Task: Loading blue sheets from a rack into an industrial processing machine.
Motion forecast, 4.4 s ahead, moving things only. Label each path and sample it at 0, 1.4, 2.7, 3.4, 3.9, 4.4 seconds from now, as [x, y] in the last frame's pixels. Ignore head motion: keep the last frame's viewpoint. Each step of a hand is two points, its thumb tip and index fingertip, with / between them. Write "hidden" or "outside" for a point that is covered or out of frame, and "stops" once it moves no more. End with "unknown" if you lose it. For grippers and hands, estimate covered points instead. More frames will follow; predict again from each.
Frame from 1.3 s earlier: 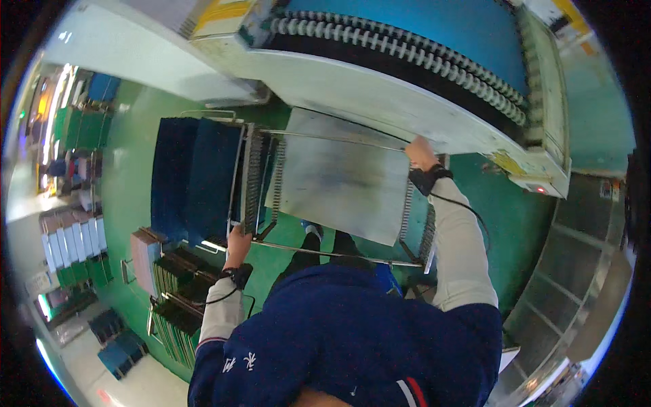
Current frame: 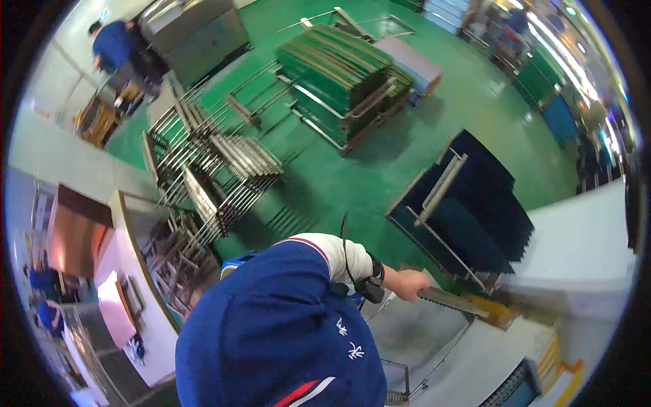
empty slotted metal rack: [427, 344] [210, 122] [136, 121] [140, 125] [141, 119] [136, 113]
left hand: [413, 297]/[417, 292] [190, 184]/[191, 190] [136, 148]/[136, 152] [142, 148]/[142, 152] [148, 152]/[146, 158] [141, 146]/[139, 151]
right hand: [397, 352]/[401, 351] [292, 106]/[294, 98] [175, 116]/[177, 114] [182, 118]/[185, 117] [185, 121]/[190, 118] [173, 111]/[178, 108]

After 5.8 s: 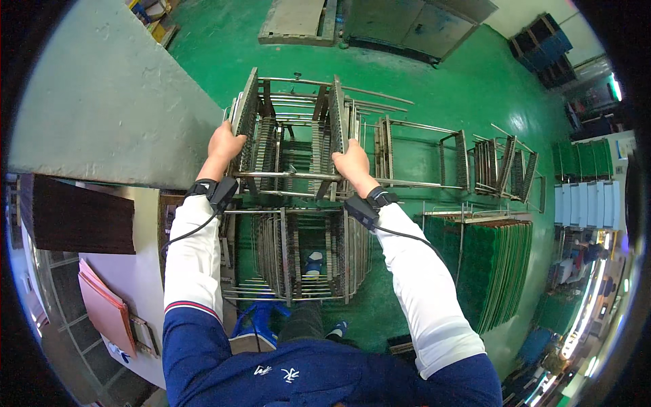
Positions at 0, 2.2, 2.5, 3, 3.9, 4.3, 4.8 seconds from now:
empty slotted metal rack: [293, 137] [396, 212] stops
metal rack of blue sheets: hidden [427, 403] [427, 403] [427, 403] [424, 404] outside outside
left hand: [241, 136]/[231, 131] [404, 340]/[400, 336] [439, 358]/[434, 353] [444, 382]/[438, 376] [449, 375]/[441, 375] [447, 379]/[440, 380] [446, 402]/[440, 399]
right hand: [338, 153]/[349, 147] outside outside outside outside outside outside

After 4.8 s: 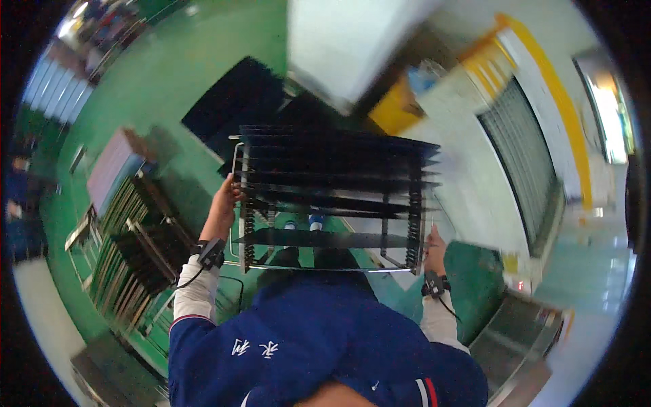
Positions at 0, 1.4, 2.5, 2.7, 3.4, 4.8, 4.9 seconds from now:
metal rack of blue sheets: [332, 201] [417, 201] stops
blue sheet: hidden [404, 205] [409, 207] [424, 209] [509, 173] [531, 131] [531, 131]
left hand: [230, 174]/[237, 183] [351, 146]/[346, 148] [278, 246]/[278, 249] [281, 243]/[281, 244] [293, 227]/[292, 228] [298, 240]/[298, 243] [300, 238]/[300, 240]
right hand: [436, 228]/[429, 236] [452, 272]/[449, 273] [431, 220]/[438, 212] [456, 223]/[463, 218] [520, 216]/[518, 212] [525, 150]/[520, 144] [518, 157]/[511, 153]

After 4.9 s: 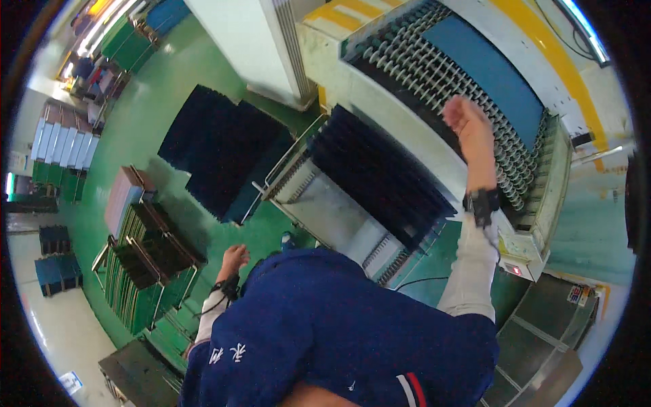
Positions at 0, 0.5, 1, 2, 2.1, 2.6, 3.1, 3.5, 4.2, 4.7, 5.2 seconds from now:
blue sheet: [364, 198] [364, 198] [351, 192] [396, 152] [399, 154] [458, 125] [460, 104] [466, 95] [459, 104] [452, 117] [452, 114]
left hand: [242, 246]/[245, 248] [250, 230]/[252, 232] [238, 241]/[240, 243] [241, 224]/[243, 227] [241, 225]/[242, 228] [243, 225]/[245, 227] [247, 225]/[248, 227] [246, 225]/[247, 227] [248, 225]/[249, 228] [252, 223]/[253, 224] [255, 228]/[256, 228]
right hand: [466, 103]/[455, 101] [365, 220]/[368, 205] [365, 209]/[371, 206] [440, 195]/[439, 191] [445, 195]/[445, 191] [477, 183]/[472, 184] [457, 141]/[455, 141] [464, 123]/[460, 122] [447, 148]/[441, 146] [425, 174]/[415, 177] [425, 170]/[419, 173]

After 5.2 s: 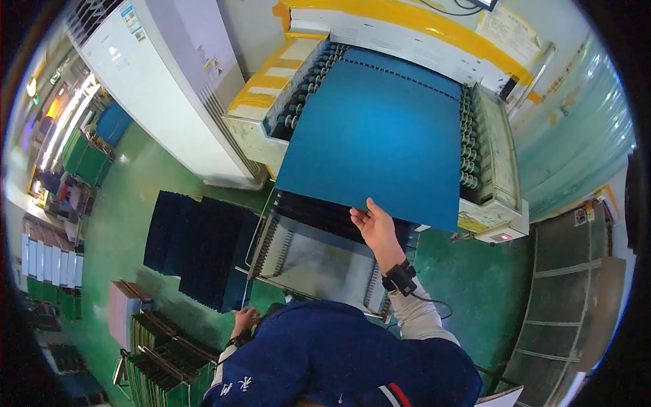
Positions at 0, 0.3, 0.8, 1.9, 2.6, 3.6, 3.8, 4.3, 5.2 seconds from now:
blue sheet: [378, 140] [380, 137] [378, 137] [387, 136] [388, 131] [385, 134] [385, 136] [382, 146] [382, 148]
left hand: [253, 307]/[254, 308] [249, 306]/[251, 307] [247, 292]/[249, 294] stops
right hand: [371, 199]/[367, 204] [371, 196]/[368, 201] [373, 200]/[370, 204] [372, 196]/[368, 198] [374, 192]/[369, 194] stops

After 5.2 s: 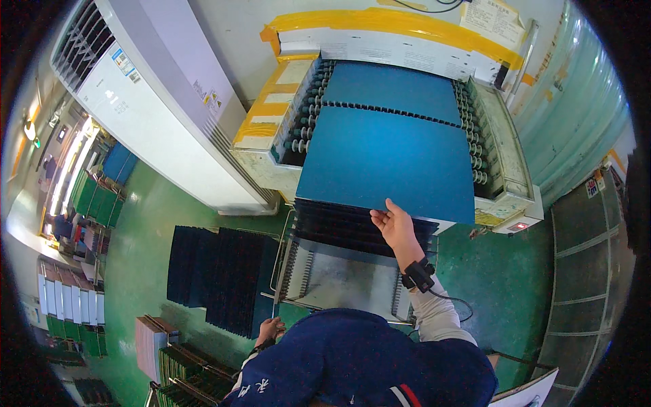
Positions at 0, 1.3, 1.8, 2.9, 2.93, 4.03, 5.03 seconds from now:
blue sheet: [390, 161] [386, 154] [360, 157] stops
left hand: [279, 318]/[279, 319] [279, 318]/[279, 321] [281, 321]/[283, 322] [293, 326]/[294, 330] [292, 324]/[292, 327] [269, 337]/[275, 340] [272, 343]/[276, 346]
right hand: [388, 200]/[386, 203] [386, 198]/[376, 204] [359, 261]/[360, 249] [361, 248]/[366, 243] [361, 248]/[366, 243] [362, 249]/[368, 238] [362, 248]/[368, 237]

